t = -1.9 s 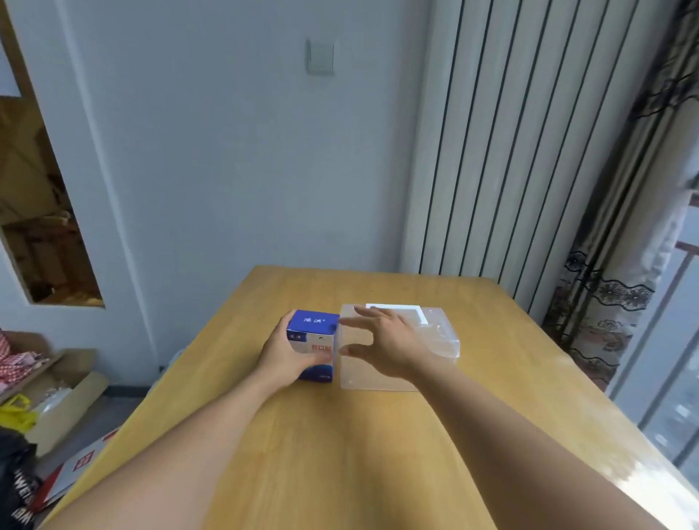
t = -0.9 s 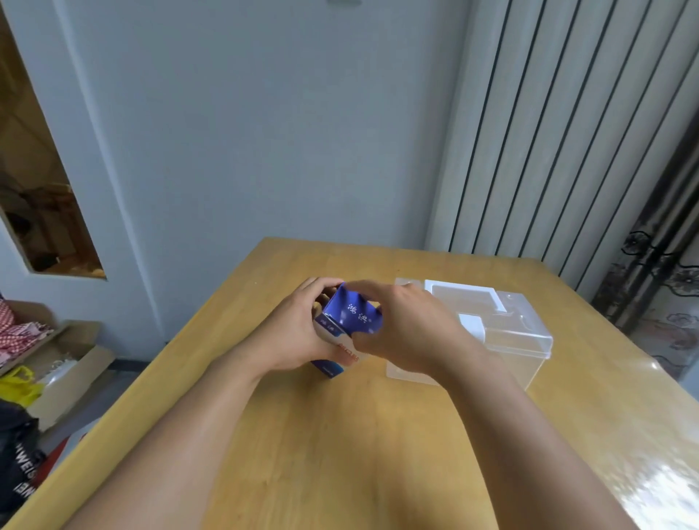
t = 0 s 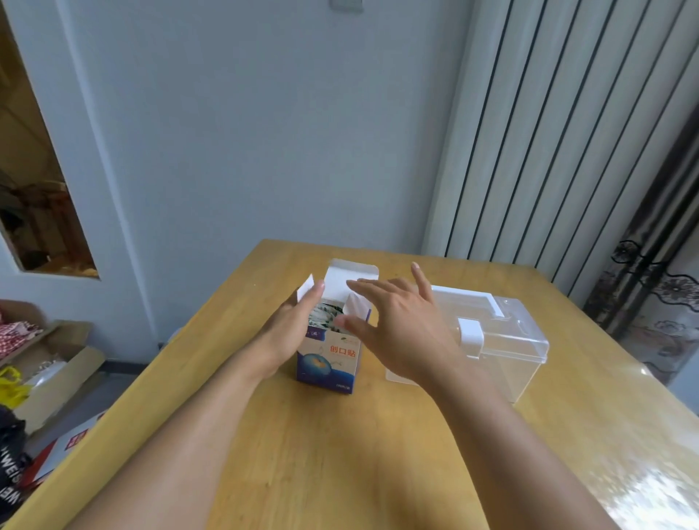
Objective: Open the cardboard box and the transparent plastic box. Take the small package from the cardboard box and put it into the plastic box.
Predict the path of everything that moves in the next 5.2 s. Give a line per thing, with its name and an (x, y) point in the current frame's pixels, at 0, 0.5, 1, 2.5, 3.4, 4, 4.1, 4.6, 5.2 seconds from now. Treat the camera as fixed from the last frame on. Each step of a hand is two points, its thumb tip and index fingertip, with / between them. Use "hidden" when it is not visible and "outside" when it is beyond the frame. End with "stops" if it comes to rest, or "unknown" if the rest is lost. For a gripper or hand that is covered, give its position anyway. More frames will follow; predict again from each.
blue and white cardboard bandage box: (331, 348) (335, 352) (352, 375) (352, 375) (352, 375) (352, 375) (352, 375) (338, 367) (336, 374)
transparent plastic box with hinged lid: (473, 343) (473, 343) (473, 343) (509, 385) (487, 368) (490, 387) stops
left hand: (329, 279)/(338, 298) (315, 302)/(319, 299) (381, 322)/(358, 263) (465, 383)/(440, 292) (394, 307)/(398, 317) (387, 272)/(376, 266) (369, 293)/(354, 283) (364, 397)/(336, 325) (372, 403)/(341, 323)
right hand: (336, 311)/(347, 278) (365, 312)/(370, 313) (427, 317)/(429, 280) (502, 309)/(491, 306) (471, 404)/(463, 388) (459, 389)/(458, 376) (459, 367)/(454, 357) (342, 331)/(333, 328) (353, 339)/(351, 349)

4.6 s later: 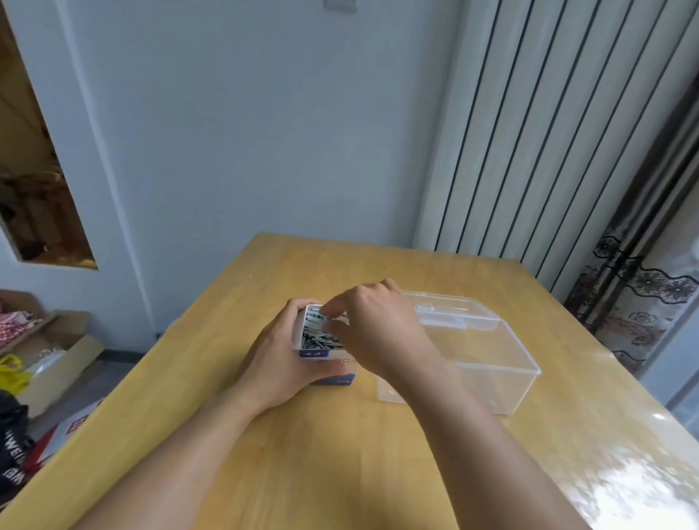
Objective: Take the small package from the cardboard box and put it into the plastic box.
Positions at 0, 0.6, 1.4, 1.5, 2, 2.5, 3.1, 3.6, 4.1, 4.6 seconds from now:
stack of wrapped bandages: hidden hidden (336, 303) (338, 311) (337, 315) (364, 295) (400, 286) (388, 304) (376, 308) (290, 260)
left hand: (349, 374)/(324, 310) (355, 379)/(329, 308) (356, 377)/(326, 304) (355, 377)/(325, 302) (354, 375)/(324, 305) (353, 334)/(318, 263) (401, 319)/(409, 307) (405, 324)/(407, 330) (399, 317)/(401, 330) (313, 250)/(296, 280)
right hand: (329, 314)/(321, 312) (339, 322)/(338, 331) (329, 322)/(340, 286) (328, 323)/(331, 295) (345, 314)/(339, 325) (363, 287)/(363, 294) (377, 300)/(392, 302) (394, 278)/(369, 258) (387, 282)/(370, 264) (355, 296)/(347, 289)

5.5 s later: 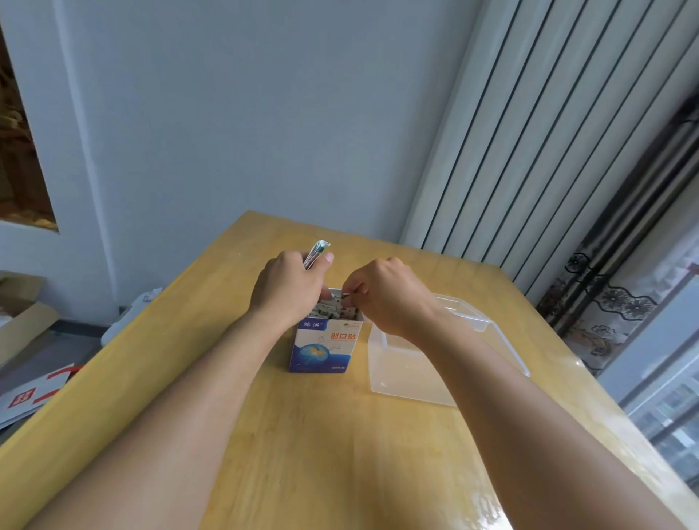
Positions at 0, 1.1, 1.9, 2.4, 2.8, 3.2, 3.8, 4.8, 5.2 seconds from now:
stack of wrapped bandages: (316, 255) (322, 257) (323, 216) (480, 322) (469, 319) (469, 313) (469, 312) (468, 293) (463, 279)
left hand: (327, 248)/(323, 283) (331, 252)/(323, 282) (337, 206)/(352, 231) (510, 290)/(523, 347) (516, 334)/(502, 334) (498, 326)/(500, 331) (480, 323)/(500, 320) (473, 314)/(478, 327) (464, 291)/(468, 315)
right hand: (354, 290)/(345, 293) (367, 271)/(369, 273) (431, 252)/(427, 249) (496, 299)/(490, 294) (478, 284)/(459, 260) (458, 288)/(460, 251) (453, 282)/(446, 269) (463, 267)/(459, 257) (453, 272)/(462, 244)

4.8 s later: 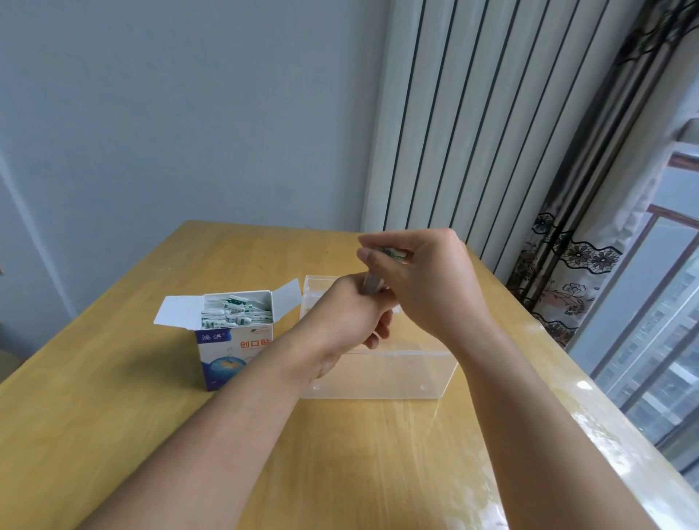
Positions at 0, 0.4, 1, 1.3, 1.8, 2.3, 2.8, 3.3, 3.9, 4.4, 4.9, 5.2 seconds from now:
stack of wrapped bandages: (378, 275) (371, 261) (396, 281) (397, 281) (396, 283) (391, 281) (373, 299) (326, 364) (312, 370) stops
left hand: (391, 297)/(394, 311) (380, 274)/(386, 299) (405, 283)/(419, 301) (408, 290)/(418, 294) (410, 291)/(420, 293) (397, 288)/(423, 294) (314, 204)/(315, 207) (310, 225)/(306, 230) (309, 226)/(307, 230) (307, 228)/(305, 231) (231, 231)/(235, 227) (234, 291)/(235, 281)
right hand: (365, 247)/(362, 237) (349, 255)/(366, 222) (381, 262)/(382, 248) (385, 264)/(382, 250) (382, 264)/(373, 248) (394, 272)/(367, 245) (374, 290)/(371, 283) (321, 348)/(323, 342) (333, 348)/(330, 360) (323, 359)/(318, 352) (341, 288)/(337, 291) (267, 301)/(253, 296)

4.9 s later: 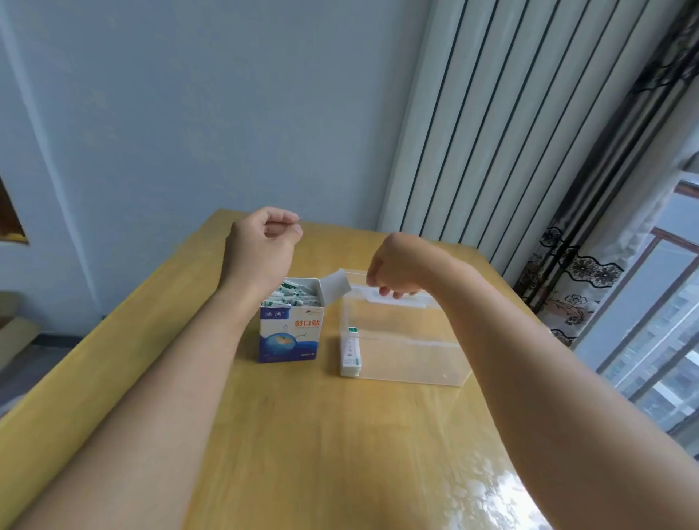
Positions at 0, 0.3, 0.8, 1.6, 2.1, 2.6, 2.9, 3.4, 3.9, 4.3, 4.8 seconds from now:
small stack of wrapped bandages: hidden hidden hidden (310, 287) (313, 279) (343, 246) (382, 256) (435, 245) (445, 289) (430, 289) (427, 292)
fanned bunch of wrapped bandages: hidden hidden hidden hidden hidden hidden hidden (345, 223) (431, 293) (426, 288) (424, 292)
left hand: (296, 223)/(299, 219) (286, 276)/(285, 267) (277, 280)/(292, 270) (283, 284)/(304, 274) (294, 268)/(318, 283) (285, 275)/(311, 272) (344, 251)/(334, 227) (344, 232)/(366, 240) (453, 257)/(474, 311) (451, 309)/(455, 318) (449, 312)/(459, 302)
right hand: (381, 280)/(375, 283) (316, 287)/(302, 282) (312, 290)/(301, 284) (313, 285)/(304, 274) (315, 269)/(312, 260) (354, 232)/(352, 234) (393, 244)/(392, 246) (447, 238)/(444, 238) (450, 272)/(446, 272) (418, 257)/(413, 230) (414, 262)/(404, 239)

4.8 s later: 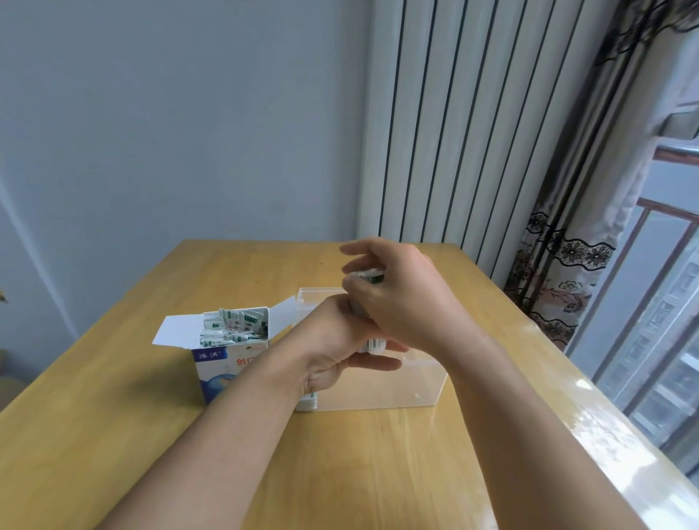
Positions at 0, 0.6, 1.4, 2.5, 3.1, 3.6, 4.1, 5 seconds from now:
small stack of wrapped bandages: (371, 309) (362, 294) (361, 299) (378, 260) (325, 378) stops
fanned bunch of wrapped bandages: (368, 309) (359, 292) (353, 295) (315, 267) (275, 248) (273, 247) (277, 250) (319, 275)
left hand: (398, 329)/(409, 315) (394, 337)/(398, 326) (382, 314)/(397, 297) (320, 264)/(333, 262) (283, 246)/(296, 237) (279, 245)/(293, 235) (284, 249)/(297, 239) (323, 274)/(337, 265)
right hand: (351, 277)/(340, 252) (347, 279)/(336, 269) (340, 278)/(350, 250) (383, 248)/(385, 247) (334, 357)/(344, 357) (340, 367)/(341, 353) (335, 354)/(336, 355) (368, 252)/(369, 247)

